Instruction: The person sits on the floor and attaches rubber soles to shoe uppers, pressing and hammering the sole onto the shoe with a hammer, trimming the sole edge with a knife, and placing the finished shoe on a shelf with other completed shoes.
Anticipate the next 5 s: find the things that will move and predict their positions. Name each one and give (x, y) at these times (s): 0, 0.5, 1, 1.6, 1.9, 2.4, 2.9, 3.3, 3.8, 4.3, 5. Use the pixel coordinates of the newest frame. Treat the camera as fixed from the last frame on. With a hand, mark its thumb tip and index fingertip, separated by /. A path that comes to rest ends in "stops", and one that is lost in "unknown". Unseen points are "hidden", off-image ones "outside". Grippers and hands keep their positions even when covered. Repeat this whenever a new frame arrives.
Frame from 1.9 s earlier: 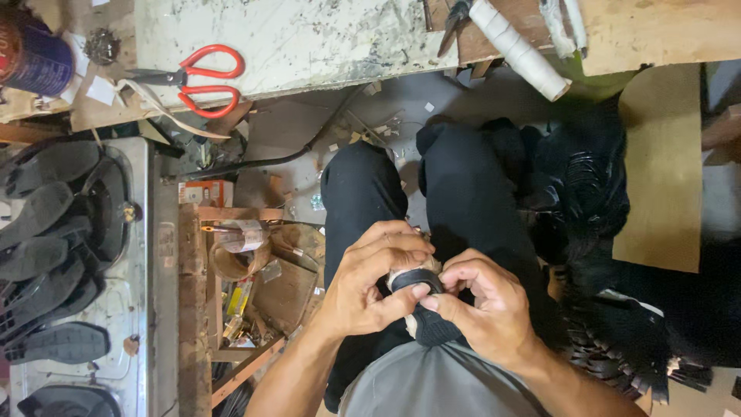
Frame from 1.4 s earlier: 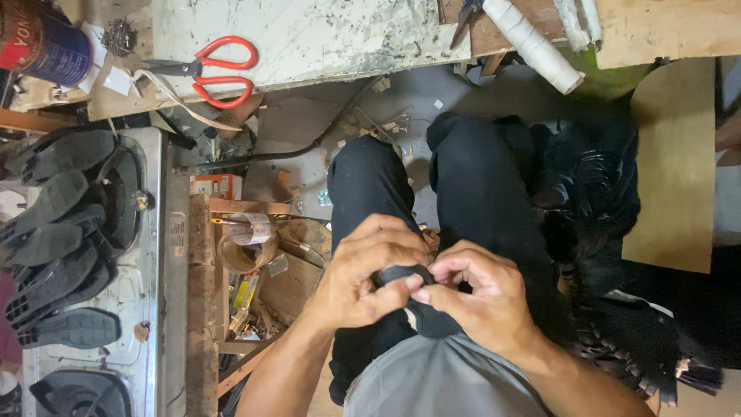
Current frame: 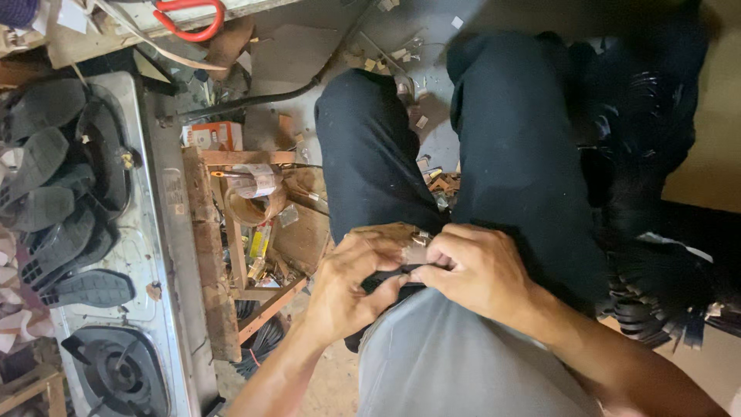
beige buckled shoe with black sole on a last: (408, 262) (412, 260) (429, 279) (456, 287) (450, 293) (440, 293) (408, 232) (437, 218) (431, 240) (432, 255) (445, 258)
left hand: (399, 283)/(394, 263) (395, 285)/(387, 268) (403, 317)/(399, 258) (433, 307)/(442, 262) (434, 319)/(445, 271) (440, 327)/(452, 279) (382, 229)/(395, 195) (405, 180)/(354, 100) (369, 239)/(371, 226) (420, 303)/(411, 254) (440, 292)/(433, 260)
right hand: (418, 273)/(443, 262) (432, 270)/(452, 265) (465, 289)/(476, 272) (480, 297)/(487, 264) (488, 300)/(493, 282) (473, 312)/(469, 286) (486, 250)/(458, 191) (452, 265)/(461, 205) (475, 256)/(473, 196) (457, 286)/(459, 273) (466, 292)/(467, 264)

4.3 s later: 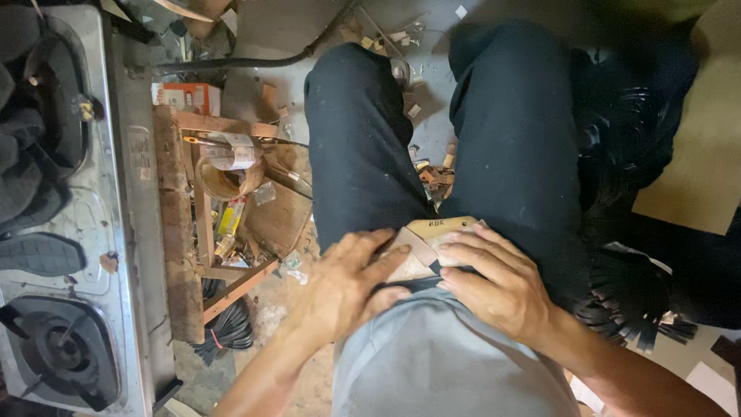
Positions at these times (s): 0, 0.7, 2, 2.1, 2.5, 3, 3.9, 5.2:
beige buckled shoe with black sole on a last: (423, 250) (433, 254) (443, 243) (446, 244) (453, 244) (460, 232) (460, 231) (463, 316)
hammer with white-wrapped handle: hidden hidden hidden hidden (563, 287) (561, 276) (562, 196) (629, 382)
left hand: (406, 297)/(401, 247) (425, 287)/(421, 254) (436, 160)/(429, 130) (441, 158)/(432, 129) (453, 162)/(445, 140) (470, 154)/(460, 135) (491, 194)/(459, 142) (483, 354)/(520, 298)

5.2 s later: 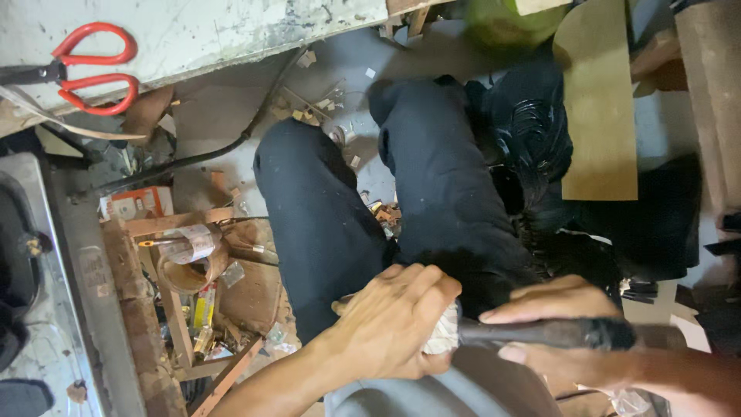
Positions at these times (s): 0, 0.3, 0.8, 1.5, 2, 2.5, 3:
beige buckled shoe with black sole on a last: (411, 322) (417, 329) (427, 319) (375, 212) (387, 217) (395, 221) (395, 226)
hammer with white-wrapped handle: (556, 335) (566, 338) (568, 305) (494, 303) (472, 297) (486, 256) (466, 219)
left hand: (439, 351)/(449, 291) (447, 377)/(462, 314) (481, 368)/(484, 263) (366, 213)/(413, 220) (379, 228)/(421, 239) (381, 236)/(427, 243) (385, 240)/(432, 250)
right hand: (507, 355)/(486, 317) (524, 365)/(497, 324) (524, 331)/(502, 284) (447, 301)/(440, 261) (434, 295)/(431, 266) (448, 261)/(450, 243) (433, 213)/(437, 202)

